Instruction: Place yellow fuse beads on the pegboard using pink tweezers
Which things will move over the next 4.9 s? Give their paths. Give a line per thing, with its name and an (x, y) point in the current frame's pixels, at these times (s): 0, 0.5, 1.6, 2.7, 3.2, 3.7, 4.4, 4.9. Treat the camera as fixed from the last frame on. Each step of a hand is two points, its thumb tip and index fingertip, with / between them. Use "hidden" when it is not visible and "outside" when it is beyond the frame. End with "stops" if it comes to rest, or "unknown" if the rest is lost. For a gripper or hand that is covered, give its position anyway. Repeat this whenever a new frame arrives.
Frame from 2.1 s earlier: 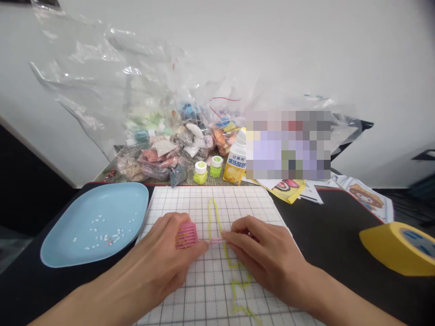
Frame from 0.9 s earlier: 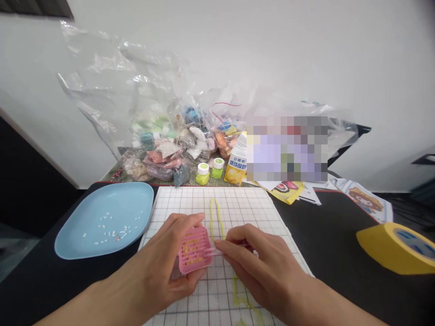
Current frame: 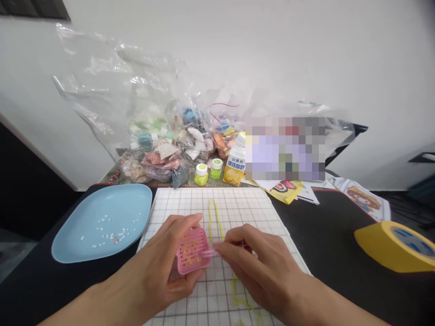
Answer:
pink ridged bead tray: (192, 251) (186, 237) (187, 239) (194, 257) (193, 255) (188, 248) stops
pink tweezers: (221, 251) (228, 240) (228, 238) (222, 251) (223, 247) (232, 237) (228, 243) (228, 243)
left hand: (193, 257)/(204, 217) (188, 250)/(207, 249) (181, 252)/(207, 252) (192, 267)/(208, 227) (191, 264)/(207, 225) (183, 254)/(206, 244) (184, 259)/(197, 267) (185, 261)/(206, 259)
right hand: (235, 253)/(218, 249) (239, 241)/(225, 237) (236, 239)/(226, 235) (236, 255)/(215, 248) (240, 251)/(220, 246) (240, 240)/(231, 235) (237, 243)/(225, 240) (236, 244)/(225, 239)

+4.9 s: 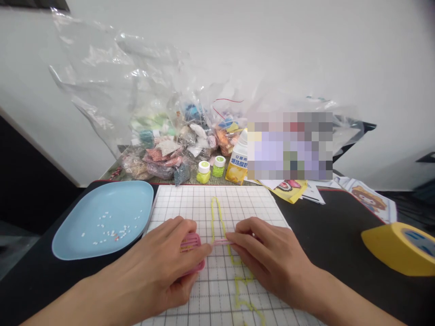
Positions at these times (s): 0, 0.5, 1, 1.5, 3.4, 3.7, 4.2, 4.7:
pink ridged bead tray: (191, 245) (191, 245) (191, 245) (192, 254) (191, 249) (187, 250) (195, 243) (200, 261)
pink tweezers: (230, 242) (230, 242) (232, 240) (237, 234) (246, 228) (249, 230) (246, 236) (231, 261)
left hand: (187, 259)/(208, 258) (189, 258)/(208, 260) (188, 259)/(207, 257) (188, 257)/(204, 253) (187, 252)/(210, 243) (184, 257)/(207, 224) (197, 258)/(201, 209) (196, 270)/(211, 219)
right hand: (240, 243)/(228, 238) (239, 244)/(227, 238) (239, 242)/(229, 237) (241, 234)/(234, 230) (240, 226)/(243, 231) (243, 228)/(246, 231) (254, 239)/(244, 232) (241, 263)/(230, 255)

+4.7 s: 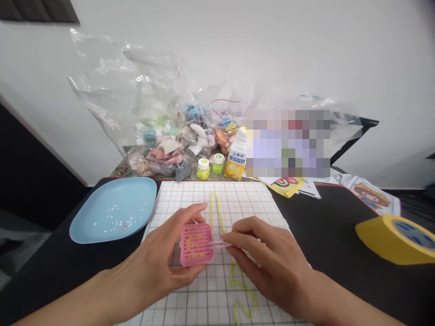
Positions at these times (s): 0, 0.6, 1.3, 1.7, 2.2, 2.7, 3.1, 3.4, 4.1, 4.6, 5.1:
pink ridged bead tray: (197, 244) (199, 249) (185, 243) (185, 249) (186, 249) (188, 240) (195, 244) (198, 251) (200, 254) (190, 242) (188, 236)
pink tweezers: (225, 244) (222, 238) (230, 231) (228, 233) (227, 232) (229, 229) (224, 241) (222, 241) (223, 239) (233, 223) (232, 228)
left hand: (194, 254)/(207, 208) (193, 262)/(207, 212) (185, 245)/(208, 233) (184, 250)/(204, 246) (180, 253)/(210, 239) (186, 251)/(204, 215) (191, 260)/(204, 210) (192, 271)/(206, 215) (198, 280)/(208, 219) (187, 250)/(212, 215) (188, 242)/(209, 236)
right hand: (233, 246)/(224, 240) (237, 241)/(220, 233) (236, 232)/(228, 230) (234, 233)/(226, 231) (232, 233)/(224, 229) (236, 231)/(227, 226) (232, 245)/(222, 237) (230, 243)/(219, 236) (233, 243)/(221, 238) (241, 225)/(236, 221) (236, 230)/(232, 227)

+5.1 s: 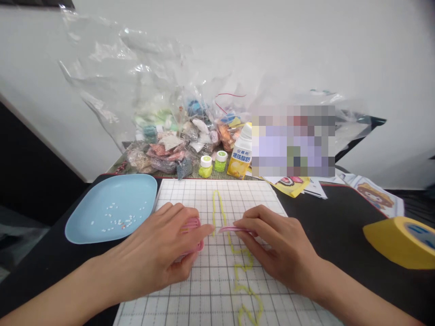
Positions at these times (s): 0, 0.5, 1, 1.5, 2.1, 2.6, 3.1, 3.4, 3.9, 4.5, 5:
pink ridged bead tray: (190, 237) (191, 236) (192, 236) (191, 238) (199, 254) (201, 259) (188, 249) (185, 254) stops
pink tweezers: (237, 229) (232, 234) (231, 234) (236, 227) (227, 244) (225, 245) (231, 236) stops
left hand: (190, 243)/(212, 236) (190, 247)/(211, 246) (188, 245)/(215, 245) (189, 247)/(212, 245) (196, 276)/(212, 220) (199, 280)/(217, 221) (186, 258)/(212, 222) (173, 264)/(188, 266) (170, 266)/(180, 275) (186, 264)/(202, 265) (186, 263)/(215, 250)
right hand: (241, 231)/(237, 228) (237, 236)/(231, 232) (235, 235)/(229, 231) (242, 228)/(237, 223) (237, 247)/(224, 239) (239, 249)/(221, 242) (242, 240)/(232, 233) (245, 237)/(233, 234) (243, 237)/(230, 234) (242, 237)/(230, 236) (240, 240)/(228, 234)

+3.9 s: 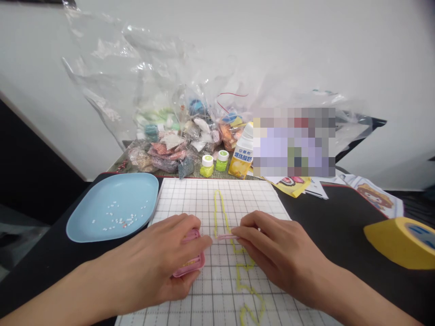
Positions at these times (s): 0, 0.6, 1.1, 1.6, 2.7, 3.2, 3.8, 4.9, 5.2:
pink ridged bead tray: (188, 254) (190, 254) (190, 254) (190, 254) (201, 259) (190, 248) (190, 246) (193, 237) (199, 239)
pink tweezers: (232, 236) (233, 238) (232, 237) (233, 234) (226, 249) (236, 230) (233, 238) (246, 216) (245, 228)
left hand: (172, 265)/(183, 274) (188, 263)/(204, 264) (188, 263)/(217, 249) (187, 261)/(213, 250) (199, 287)/(216, 216) (186, 255)/(214, 233) (191, 254)/(207, 257) (201, 253)/(214, 216) (209, 252)/(210, 207)
right hand: (245, 236)/(232, 234) (245, 237)/(232, 235) (243, 239)/(230, 233) (244, 237)/(231, 230) (240, 251)/(221, 245) (247, 233)/(238, 228) (238, 239)/(234, 237) (251, 221)/(248, 220) (246, 234)/(241, 231)

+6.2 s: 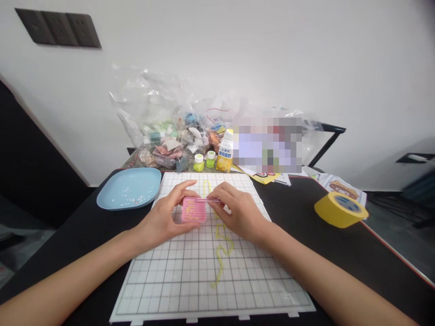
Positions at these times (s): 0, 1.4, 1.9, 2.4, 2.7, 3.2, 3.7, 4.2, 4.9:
pink ridged bead tray: (194, 210) (184, 205) (185, 205) (185, 205) (186, 205) (183, 209) (189, 215) (191, 216) (184, 214)
pink tweezers: (210, 200) (216, 206) (215, 206) (215, 207) (216, 205) (224, 193) (216, 206) (208, 205) (219, 195)
left hand: (199, 220)/(198, 184) (184, 216)/(202, 216) (185, 216)/(202, 217) (185, 214)/(206, 213) (185, 215)/(204, 215) (189, 216)/(195, 193) (196, 223)/(198, 189) (197, 227)/(197, 187) (191, 221)/(197, 186)
right hand: (211, 201)/(208, 202) (220, 207)/(214, 206) (219, 207)/(214, 206) (218, 207)/(214, 207) (220, 206)/(214, 205) (226, 195)/(222, 195) (218, 209)/(212, 206) (218, 208)/(202, 203) (226, 199)/(217, 196)

